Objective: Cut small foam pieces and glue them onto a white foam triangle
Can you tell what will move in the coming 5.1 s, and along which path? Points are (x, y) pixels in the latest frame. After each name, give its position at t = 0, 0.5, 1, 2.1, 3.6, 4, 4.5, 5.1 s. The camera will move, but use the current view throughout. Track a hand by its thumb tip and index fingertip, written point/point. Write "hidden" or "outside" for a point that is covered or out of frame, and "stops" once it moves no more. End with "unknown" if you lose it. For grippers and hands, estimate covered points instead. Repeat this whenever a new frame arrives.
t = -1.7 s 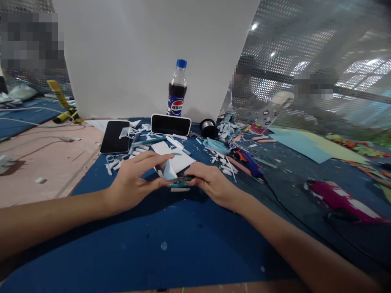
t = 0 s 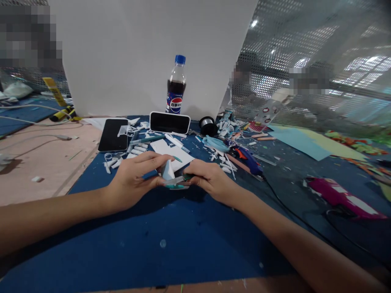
white foam triangle: (168, 173) (170, 174) (170, 176) (171, 179) (172, 182) (172, 183) (172, 185) (173, 186)
left hand: (168, 172)/(173, 162) (166, 173)/(176, 164) (163, 171)/(178, 165) (163, 171)/(177, 168) (169, 179)/(180, 172) (170, 179)/(182, 171) (170, 179)/(183, 173) (171, 180)/(185, 174)
right hand: (186, 177)/(182, 179) (185, 178)/(179, 179) (185, 178)/(181, 181) (184, 180)/(181, 180) (182, 180)/(180, 182) (181, 181)/(178, 183) stops

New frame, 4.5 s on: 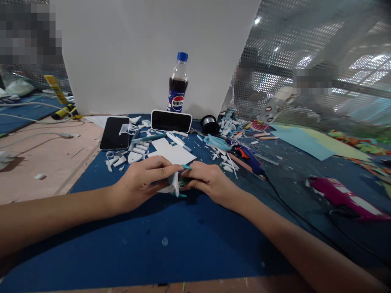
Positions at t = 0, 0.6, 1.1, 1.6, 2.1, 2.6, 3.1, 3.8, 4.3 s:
white foam triangle: (174, 184) (175, 185) (175, 185) (169, 166) (174, 177) (173, 178) stops
green-handled craft knife: (185, 183) (185, 183) (186, 183) (194, 168) (187, 168) stops
left hand: (172, 178)/(185, 172) (173, 179)/(187, 173) (169, 180)/(184, 171) (170, 166)/(173, 155) (175, 185)/(175, 171) (174, 186)/(178, 168) (174, 184)/(178, 169) (172, 183)/(181, 171) (170, 186)/(179, 172)
right hand: (182, 182)/(179, 182) (182, 183)/(179, 183) (183, 183)/(180, 182) (195, 168)/(190, 174) (191, 167)/(198, 187) (191, 167)/(197, 188) stops

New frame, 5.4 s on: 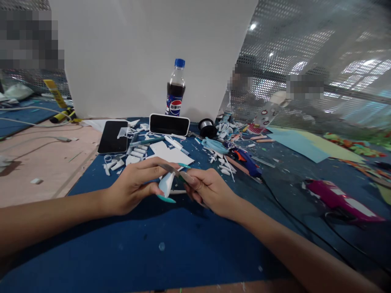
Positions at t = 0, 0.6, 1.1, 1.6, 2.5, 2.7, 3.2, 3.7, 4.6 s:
white foam triangle: (166, 184) (166, 186) (167, 187) (169, 188) (167, 194) (165, 193) (167, 194) (169, 194) (170, 196)
green-handled craft knife: (182, 177) (183, 178) (183, 179) (182, 181) (181, 184) (182, 181) (182, 184) (182, 186) (182, 190)
left hand: (163, 191)/(183, 173) (164, 191)/(179, 180) (165, 193)/(178, 183) (167, 195)/(181, 183) (163, 194)/(183, 172) (162, 193)/(179, 170) (165, 196)/(184, 172) (165, 197)/(187, 174) (165, 197)/(190, 177)
right hand: (186, 174)/(191, 196) (187, 177)/(192, 197) (187, 178)/(193, 197) (184, 178)/(192, 197) (184, 180)/(188, 198) (183, 177)/(190, 194) (184, 181)/(192, 198) (184, 183)/(193, 200) (186, 191)/(196, 204)

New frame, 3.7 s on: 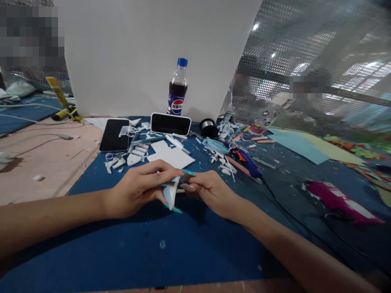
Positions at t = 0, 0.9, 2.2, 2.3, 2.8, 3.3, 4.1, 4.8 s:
white foam triangle: (171, 193) (172, 195) (167, 192) (167, 190) (169, 182) (169, 178) (170, 184) (171, 187)
left hand: (167, 196)/(189, 174) (167, 196)/(192, 176) (164, 195)/(184, 172) (165, 192)/(186, 172) (169, 189)/(184, 164) (170, 188)/(180, 162) (170, 186)/(184, 167) (171, 193)/(186, 167)
right hand: (186, 182)/(194, 200) (188, 191)/(197, 203) (183, 191)/(179, 197) (183, 186)/(183, 197) (189, 178)/(191, 192) (185, 185)/(184, 183) (182, 189)/(181, 185) (185, 182)/(185, 183)

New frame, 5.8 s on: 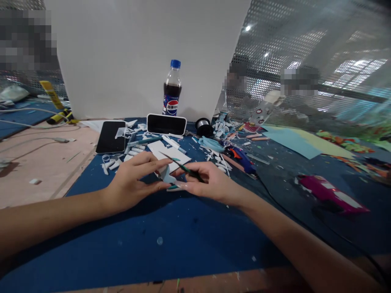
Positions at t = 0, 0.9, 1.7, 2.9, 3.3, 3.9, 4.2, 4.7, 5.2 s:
white foam triangle: (167, 176) (161, 177) (160, 171) (164, 188) (173, 163) (169, 167) (168, 170) (170, 175) (170, 178)
green-handled craft knife: (184, 168) (179, 176) (185, 166) (181, 177) (192, 154) (186, 163) (187, 163) (185, 166) (183, 169)
left hand: (168, 180)/(175, 162) (175, 188)/(151, 177) (172, 175)/(151, 172) (172, 193)/(172, 194) (169, 173)/(173, 157) (168, 176)/(177, 153) (165, 177)/(181, 157) (169, 184)/(178, 159) (167, 188)/(176, 162)
right hand: (180, 186)/(172, 180) (172, 192)/(167, 182) (176, 175)/(176, 177) (164, 186)/(180, 189) (182, 162)/(185, 169) (176, 172)/(174, 171) (177, 174)/(172, 170) (178, 178)/(175, 180) (175, 180)/(170, 180)

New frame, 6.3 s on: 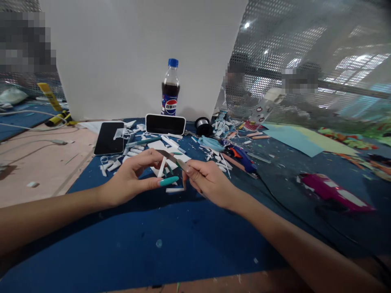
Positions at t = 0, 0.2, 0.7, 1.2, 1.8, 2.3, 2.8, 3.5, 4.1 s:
white foam triangle: (162, 168) (163, 169) (163, 172) (164, 175) (165, 178) (163, 171) (159, 159) (166, 167) (168, 173)
green-handled craft knife: (181, 164) (181, 165) (179, 168) (178, 170) (178, 172) (179, 167) (190, 154) (189, 160) (189, 164)
left hand: (165, 179)/(173, 163) (165, 179)/(174, 165) (168, 182)/(179, 169) (170, 186)/(180, 173) (171, 188)/(180, 177) (167, 182)/(178, 168) (155, 152)/(169, 158) (160, 159)/(175, 157) (171, 182)/(178, 166)
right hand: (183, 166)/(187, 185) (182, 167)/(187, 185) (180, 170)/(186, 189) (179, 171)/(186, 189) (176, 173)/(186, 190) (180, 170)/(185, 188) (191, 152)/(188, 173) (180, 164)/(186, 173) (177, 166)/(189, 176)

